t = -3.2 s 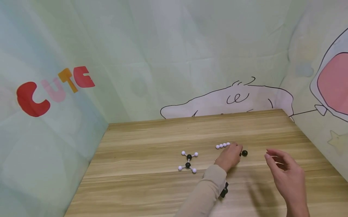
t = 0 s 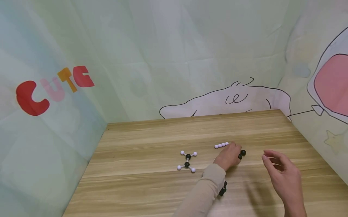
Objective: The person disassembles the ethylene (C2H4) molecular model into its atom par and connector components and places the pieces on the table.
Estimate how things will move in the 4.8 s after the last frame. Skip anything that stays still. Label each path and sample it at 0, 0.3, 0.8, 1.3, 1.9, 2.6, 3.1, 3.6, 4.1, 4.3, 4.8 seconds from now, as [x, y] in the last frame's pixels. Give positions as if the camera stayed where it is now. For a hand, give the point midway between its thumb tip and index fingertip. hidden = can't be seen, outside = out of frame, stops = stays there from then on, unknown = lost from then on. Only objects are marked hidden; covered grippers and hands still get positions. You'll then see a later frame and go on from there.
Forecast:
black and white ethylene molecule model: [188, 161] [188, 161] [188, 161] [188, 161] [189, 161] [190, 161] [190, 160] [192, 159] [198, 159] [201, 160] [201, 160]
white atom ball: [195, 154] [195, 154] [195, 154] [195, 154] [195, 154] [195, 154] [198, 156] [201, 153] [208, 155] [211, 157] [214, 158]
white atom ball: [182, 153] [182, 153] [182, 153] [182, 153] hidden hidden hidden hidden [195, 146] [199, 146] [200, 147]
short white connector stick: [192, 156] [192, 156] [192, 156] [192, 156] [192, 156] [192, 156] [194, 156] [197, 153] [204, 154] [207, 156] [209, 157]
left hand: [232, 154] [232, 154] [231, 151] [218, 147] [194, 147] [185, 155] [185, 157] [188, 153] [196, 155] [200, 157] [201, 159]
right hand: [255, 152] [254, 152] [252, 151] [249, 151] [246, 152] [236, 153] [229, 153] [224, 153] [216, 154] [208, 155] [204, 157]

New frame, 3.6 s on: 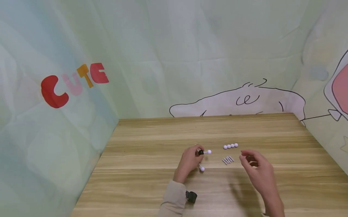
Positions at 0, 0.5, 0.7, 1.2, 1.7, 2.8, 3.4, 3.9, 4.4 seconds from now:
black and white ethylene molecule model: [200, 157] [206, 158] [209, 159] [210, 159] [208, 159] [202, 156] [193, 152] [196, 154] [196, 155]
white atom ball: [209, 152] [216, 154] [220, 156] [222, 158] [221, 158] [224, 159] [230, 147] [221, 145] [214, 146]
white atom ball: hidden [203, 145] [208, 145] [209, 146] [209, 145] [202, 142] [192, 139] [195, 142] [194, 142]
short white connector stick: [206, 153] [212, 154] [216, 156] [217, 157] [216, 156] [211, 153] [200, 149] [204, 152] [203, 152]
left hand: [197, 152] [205, 154] [209, 156] [210, 158] [208, 157] [199, 153] [193, 150] [197, 152] [196, 152]
right hand: [233, 154] [225, 154] [217, 154] [213, 156] [212, 156] [218, 157] [223, 147] [212, 144] [207, 145]

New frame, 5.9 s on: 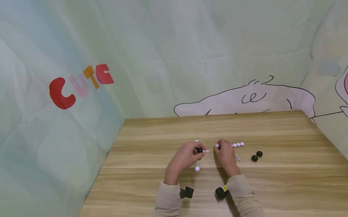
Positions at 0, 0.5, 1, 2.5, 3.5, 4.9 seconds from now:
black and white ethylene molecule model: [199, 154] [200, 153] [201, 155] [198, 154] [191, 152] [195, 154]
short white connector stick: [206, 151] [206, 150] [208, 152] [215, 154] [230, 160] [229, 162]
left hand: [199, 151] [197, 149] [199, 151] [194, 151] [189, 147] [192, 148]
right hand: [210, 144] [210, 141] [208, 145] [212, 154] [223, 160] [221, 163]

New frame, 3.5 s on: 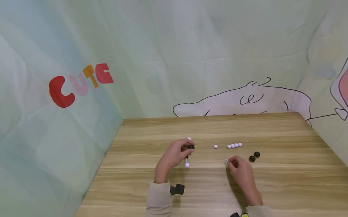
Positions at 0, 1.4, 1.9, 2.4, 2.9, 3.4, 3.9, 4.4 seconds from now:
black and white ethylene molecule model: [190, 151] [194, 153] [195, 154] [198, 158] [201, 161] stops
white atom ball: [189, 139] [196, 141] [203, 144] [208, 148] [213, 154] [213, 157] stops
short white connector stick: hidden hidden [200, 146] [204, 150] [209, 154] [208, 158] stops
left hand: [188, 147] [191, 148] [193, 148] [196, 152] [200, 156] [201, 158] stops
right hand: [221, 160] [219, 163] [219, 162] [217, 154] [210, 152] [205, 156] stops

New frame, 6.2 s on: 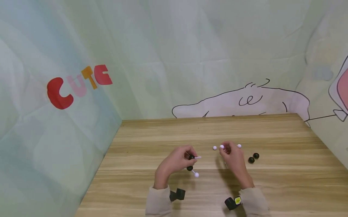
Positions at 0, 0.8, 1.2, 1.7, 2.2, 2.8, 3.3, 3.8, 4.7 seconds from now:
black and white ethylene molecule model: [191, 163] [192, 165] [191, 165] [191, 165] [191, 164] [192, 161] [194, 159] [194, 161] [183, 156]
white atom ball: [222, 146] [212, 148] [211, 149] [210, 149] [210, 149] hidden hidden hidden [210, 149]
short white connector stick: [198, 157] [199, 160] [199, 159] [199, 159] [198, 158] [199, 154] [200, 156] [201, 156] [224, 153]
left hand: [190, 158] [191, 160] [190, 160] [190, 160] [189, 159] [190, 156] [192, 155] [192, 155] [180, 149]
right hand: [214, 146] [205, 148] [203, 149] [203, 148] [203, 147] [198, 146] [194, 154] [196, 154] [218, 153]

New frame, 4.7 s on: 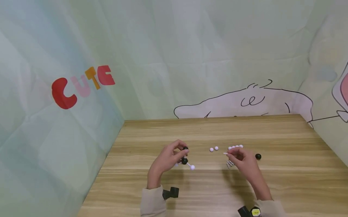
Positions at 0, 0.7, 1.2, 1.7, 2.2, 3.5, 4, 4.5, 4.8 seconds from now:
black and white ethylene molecule model: [185, 156] [187, 158] [190, 158] [192, 159] [193, 159] [201, 160] stops
short white connector stick: [226, 154] [226, 167] [226, 167] [225, 166] [225, 166] hidden hidden hidden hidden
left hand: [181, 149] [185, 152] [187, 154] [190, 155] [189, 156] [198, 162] stops
right hand: [220, 153] [219, 168] [219, 167] [219, 167] [219, 167] [199, 158] [200, 159] stops

